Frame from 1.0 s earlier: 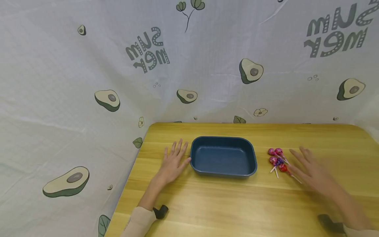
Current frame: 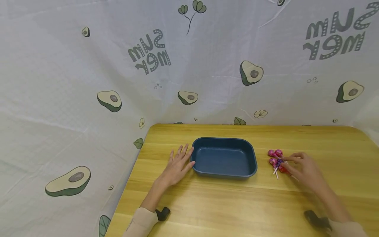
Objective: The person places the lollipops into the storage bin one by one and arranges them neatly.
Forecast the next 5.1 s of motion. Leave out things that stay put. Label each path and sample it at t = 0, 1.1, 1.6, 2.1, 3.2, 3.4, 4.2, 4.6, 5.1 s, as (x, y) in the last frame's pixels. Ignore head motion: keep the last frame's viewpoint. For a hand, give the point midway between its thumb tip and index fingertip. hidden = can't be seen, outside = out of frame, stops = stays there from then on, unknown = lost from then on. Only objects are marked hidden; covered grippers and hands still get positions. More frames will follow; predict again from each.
purple lollipop: (278, 164) (277, 164) (276, 164) (270, 155) (211, 157) (207, 159) (203, 161) (203, 161) (199, 161)
right hand: (291, 163) (289, 164) (288, 163) (281, 154) (218, 156) (214, 158) (209, 160) (209, 160) (214, 158)

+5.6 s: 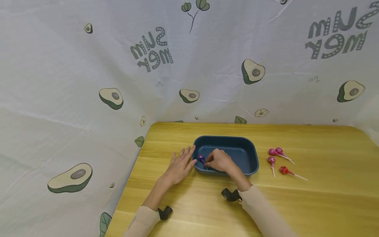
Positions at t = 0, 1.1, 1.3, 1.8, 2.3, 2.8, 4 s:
pink lollipop: (272, 162) (272, 162) (272, 162) (272, 162) (272, 162) (270, 162) (249, 137)
right hand: (212, 167) (218, 151) (228, 148) (275, 151) (285, 161) (280, 162) (257, 136)

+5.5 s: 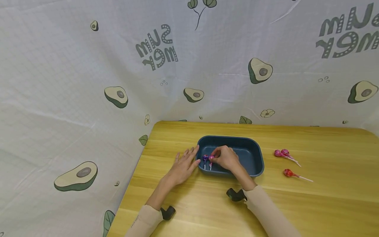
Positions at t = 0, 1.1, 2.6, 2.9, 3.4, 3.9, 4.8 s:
pink lollipop: (278, 154) (278, 154) (278, 154) (277, 151) (278, 154) (277, 155) (273, 143)
right hand: (218, 159) (219, 158) (288, 148) (287, 150) (287, 155) (284, 155) (280, 141)

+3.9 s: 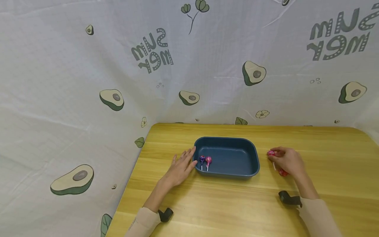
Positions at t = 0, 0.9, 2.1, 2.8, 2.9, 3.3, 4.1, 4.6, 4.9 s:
pink lollipop: (271, 155) (268, 144) (216, 160) stops
right hand: (278, 155) (275, 142) (224, 159) (222, 162) (222, 162) (224, 158) (282, 139) (289, 147) (289, 149)

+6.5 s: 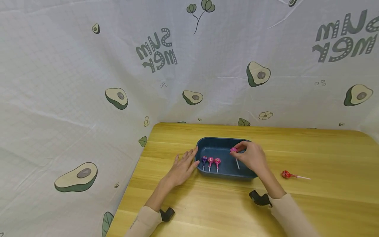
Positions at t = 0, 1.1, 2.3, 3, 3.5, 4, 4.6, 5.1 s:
pink lollipop: (235, 152) (225, 163) stops
right hand: (241, 153) (233, 162) (231, 163) (253, 152) (298, 171) (299, 177) (294, 175) (292, 176)

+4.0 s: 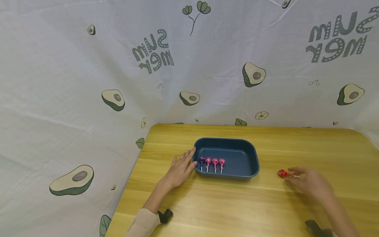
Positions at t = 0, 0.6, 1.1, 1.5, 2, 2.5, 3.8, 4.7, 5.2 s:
red lollipop: (284, 174) (282, 173) (280, 174) (277, 172) (275, 170) (258, 154) (229, 162) stops
right hand: (295, 176) (291, 174) (289, 175) (285, 173) (281, 169) (264, 153) (236, 162) stops

